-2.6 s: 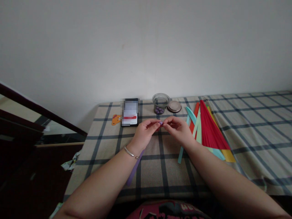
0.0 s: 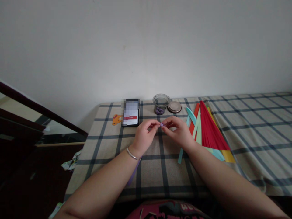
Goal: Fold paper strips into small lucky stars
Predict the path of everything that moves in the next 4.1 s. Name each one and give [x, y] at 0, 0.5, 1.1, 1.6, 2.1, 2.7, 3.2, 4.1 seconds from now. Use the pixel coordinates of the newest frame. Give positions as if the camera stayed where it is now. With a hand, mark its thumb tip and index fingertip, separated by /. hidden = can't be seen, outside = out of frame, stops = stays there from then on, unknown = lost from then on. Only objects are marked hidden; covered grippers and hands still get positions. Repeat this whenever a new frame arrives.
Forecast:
small purple paper star: [162, 125] [169, 116] [168, 99] hidden hidden hidden hidden hidden
purple paper strip: [134, 173] [134, 173] [156, 124] [160, 124] [152, 139] [153, 143] [152, 142] [152, 148]
right hand: [162, 127]/[163, 125] [168, 117]/[170, 118] [167, 100]/[169, 101] [169, 104]/[168, 104] [161, 124]/[159, 122] [161, 124]/[161, 124] [162, 123]/[160, 124] [161, 125]/[160, 126]

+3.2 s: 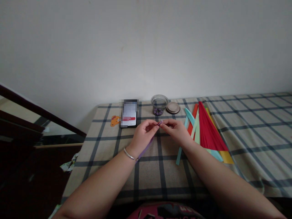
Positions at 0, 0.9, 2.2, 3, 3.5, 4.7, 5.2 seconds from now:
purple paper strip: [149, 144] [148, 150] [152, 147] [152, 150] [145, 156] [143, 153] [149, 144]
right hand: [159, 124]/[158, 125] [158, 127]/[158, 127] [160, 126]/[158, 127] [161, 124]/[163, 125] [162, 122]/[166, 127] [161, 126]/[160, 127] [160, 128]/[158, 123]

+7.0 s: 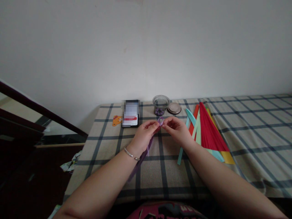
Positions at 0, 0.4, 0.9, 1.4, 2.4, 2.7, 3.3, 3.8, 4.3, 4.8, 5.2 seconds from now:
purple paper strip: [154, 133] [161, 125] [158, 125] [159, 123] [161, 125] [162, 126] [160, 124] [156, 137] [161, 125] [162, 125] [149, 142]
right hand: [161, 126]/[163, 125] [163, 126]/[162, 118] [162, 126]/[160, 124] [162, 123]/[161, 122] [162, 124]/[162, 124] [162, 125]/[162, 126] [167, 121]/[169, 124] [163, 124]/[166, 126] stops

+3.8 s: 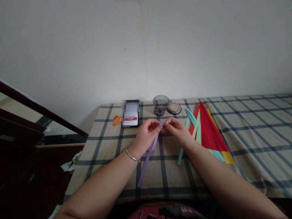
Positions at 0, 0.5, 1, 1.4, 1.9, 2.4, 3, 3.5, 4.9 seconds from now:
purple paper strip: [156, 137] [161, 125] [162, 125] [149, 142] [147, 150] [161, 125] [161, 125] [161, 126] [157, 136]

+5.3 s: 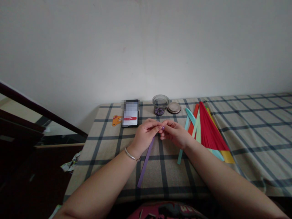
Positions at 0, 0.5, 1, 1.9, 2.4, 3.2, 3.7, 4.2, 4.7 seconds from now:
purple paper strip: [162, 128] [162, 128] [159, 126] [168, 118] [174, 116] [178, 127] [183, 122] [173, 121] [177, 121]
right hand: [162, 125]/[162, 128] [162, 125]/[163, 126] [161, 124]/[163, 126] [164, 124]/[164, 126] [163, 126]/[164, 125] [164, 122]/[167, 124] [164, 123]/[167, 124] [164, 125]/[163, 125] [162, 123]/[164, 125]

